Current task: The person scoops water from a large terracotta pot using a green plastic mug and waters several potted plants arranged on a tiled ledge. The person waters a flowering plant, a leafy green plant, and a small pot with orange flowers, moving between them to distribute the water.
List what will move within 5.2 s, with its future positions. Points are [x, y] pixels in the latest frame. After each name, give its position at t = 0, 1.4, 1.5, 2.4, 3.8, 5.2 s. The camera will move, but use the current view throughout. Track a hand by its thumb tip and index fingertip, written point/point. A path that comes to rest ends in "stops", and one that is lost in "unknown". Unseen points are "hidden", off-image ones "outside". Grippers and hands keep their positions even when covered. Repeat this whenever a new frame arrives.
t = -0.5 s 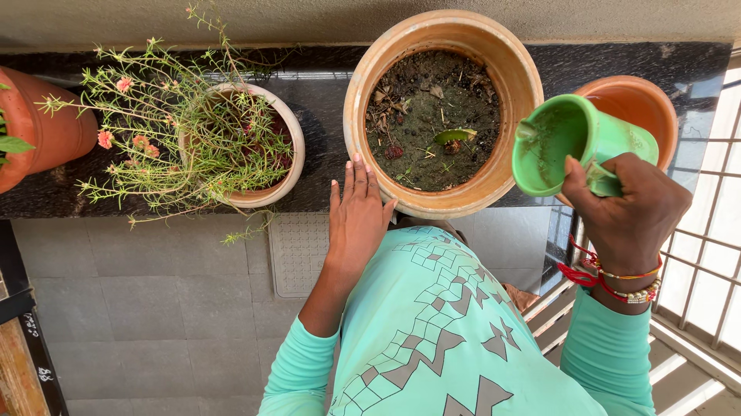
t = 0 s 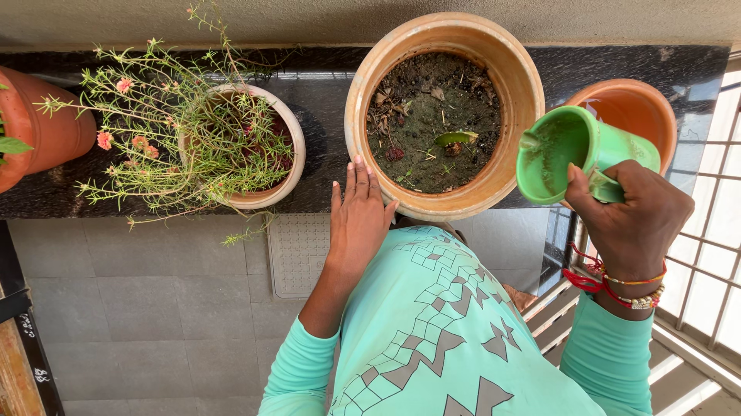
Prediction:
green plastic mug: [585, 156] [535, 179] [527, 178] [514, 183] [519, 188] [569, 169]
right hand: [575, 180]/[606, 199] [520, 199]/[561, 212] [517, 200]/[557, 211] [495, 207]/[538, 218] [526, 204]/[558, 217] [577, 186]/[602, 202]

